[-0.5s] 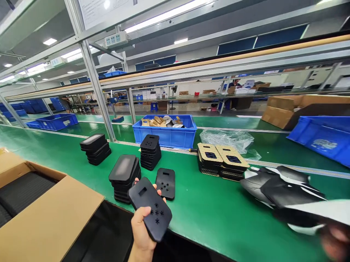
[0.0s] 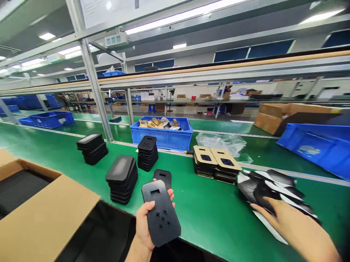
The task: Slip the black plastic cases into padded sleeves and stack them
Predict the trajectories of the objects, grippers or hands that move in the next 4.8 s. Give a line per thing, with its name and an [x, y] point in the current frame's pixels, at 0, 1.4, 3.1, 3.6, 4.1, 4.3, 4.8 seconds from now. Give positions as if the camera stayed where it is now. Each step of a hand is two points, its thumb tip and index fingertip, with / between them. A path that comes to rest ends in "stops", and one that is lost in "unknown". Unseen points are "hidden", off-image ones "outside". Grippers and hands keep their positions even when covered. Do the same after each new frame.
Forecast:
black plastic case: [161, 212] [158, 181] stops
black plastic case: [120, 168] [139, 178] [176, 232] [175, 231] [178, 234] [177, 232] [168, 219]
black and white protective film: hidden hidden hidden hidden hidden [177, 231] [172, 218]
left hand: [154, 202]/[165, 190] [140, 194]/[119, 175] [170, 220]/[182, 216] [166, 217]/[182, 218] [162, 212]/[176, 208] [167, 218]/[179, 214] [169, 225]/[167, 198]
right hand: [245, 200]/[252, 201] [168, 182]/[165, 174] unknown

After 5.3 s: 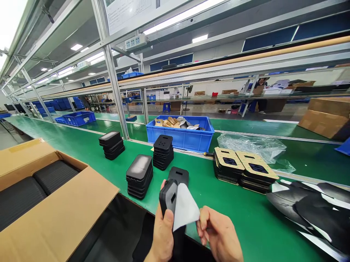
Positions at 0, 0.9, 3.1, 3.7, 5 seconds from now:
black plastic case: [184, 217] [180, 211] [179, 211] [177, 179] [177, 179]
black plastic case: [139, 167] [139, 167] [139, 167] [139, 167] [201, 215]
black and white protective film: [185, 207] hidden [293, 204] hidden hidden

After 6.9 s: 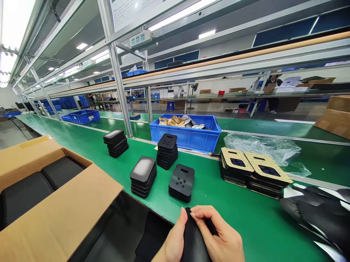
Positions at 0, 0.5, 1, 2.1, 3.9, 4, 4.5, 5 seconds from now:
black plastic case: [195, 239] [195, 238] [185, 234] [188, 224] [184, 213] [183, 213] [184, 214] [187, 222]
black and white protective film: hidden hidden hidden [191, 219] [210, 214] [212, 213] [210, 216] [221, 226]
left hand: [184, 207]/[205, 215] [185, 206]/[210, 220] [175, 201]/[207, 225] [194, 233]/[187, 193] [196, 215]/[164, 180] [195, 213]/[165, 179] [191, 209]/[171, 181] [189, 223]/[169, 183]
right hand: [196, 214]/[197, 219] [198, 213]/[195, 210] [199, 216]/[199, 224] [189, 212]/[187, 233] [222, 197]/[220, 205] [224, 198]/[225, 210] [226, 204]/[228, 226] [235, 207]/[220, 200]

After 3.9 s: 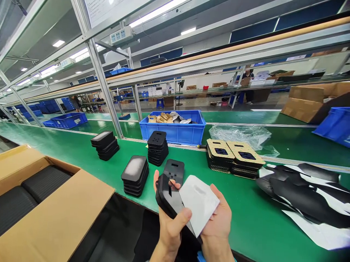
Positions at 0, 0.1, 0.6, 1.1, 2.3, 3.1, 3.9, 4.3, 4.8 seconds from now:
black plastic case: [174, 206] [174, 206] [174, 207] [177, 214] [163, 212] [179, 180] [173, 171] stops
black plastic case: [134, 168] [134, 168] [134, 168] [134, 168] [134, 168] [134, 168] [149, 172] [177, 211] [179, 223]
black and white protective film: [198, 202] [199, 202] [198, 204] [209, 212] hidden hidden hidden hidden hidden
left hand: [184, 206]/[154, 177] [183, 204]/[155, 176] [180, 201]/[161, 177] [179, 215]/[159, 179] [154, 199]/[149, 177] [151, 185]/[140, 173] [149, 187]/[131, 169] [159, 201]/[158, 182] [164, 197]/[188, 199]
right hand: [207, 185]/[206, 193] [209, 186]/[210, 197] [211, 191]/[214, 211] [219, 193]/[207, 188] unknown

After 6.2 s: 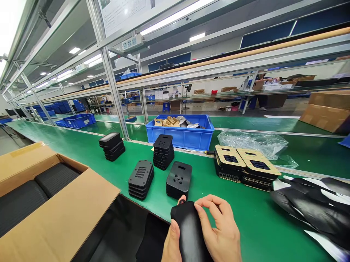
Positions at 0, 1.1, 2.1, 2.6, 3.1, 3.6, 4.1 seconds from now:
black plastic case: [190, 234] [179, 227] [165, 205] [153, 193] [179, 210] [187, 175] [182, 173]
black and white protective film: [190, 233] [180, 222] [263, 222] [333, 222] hidden hidden hidden
left hand: [173, 218]/[183, 206] [166, 200]/[172, 190] [148, 180]/[162, 174] [139, 173]/[150, 164] [160, 181]/[183, 186] [153, 184]/[136, 169] [144, 179]/[129, 169]
right hand: [198, 205]/[196, 206] [189, 216]/[191, 197] unknown

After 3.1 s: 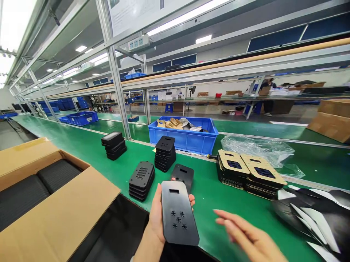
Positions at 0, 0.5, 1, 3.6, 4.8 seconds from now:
black plastic case: [179, 213] [186, 178] [180, 176] stops
left hand: [161, 183]/[185, 189] [154, 186]/[138, 169] [145, 180]/[131, 169] unknown
right hand: [226, 224]/[216, 213] [193, 182]/[195, 178] [191, 181]/[195, 175] unknown

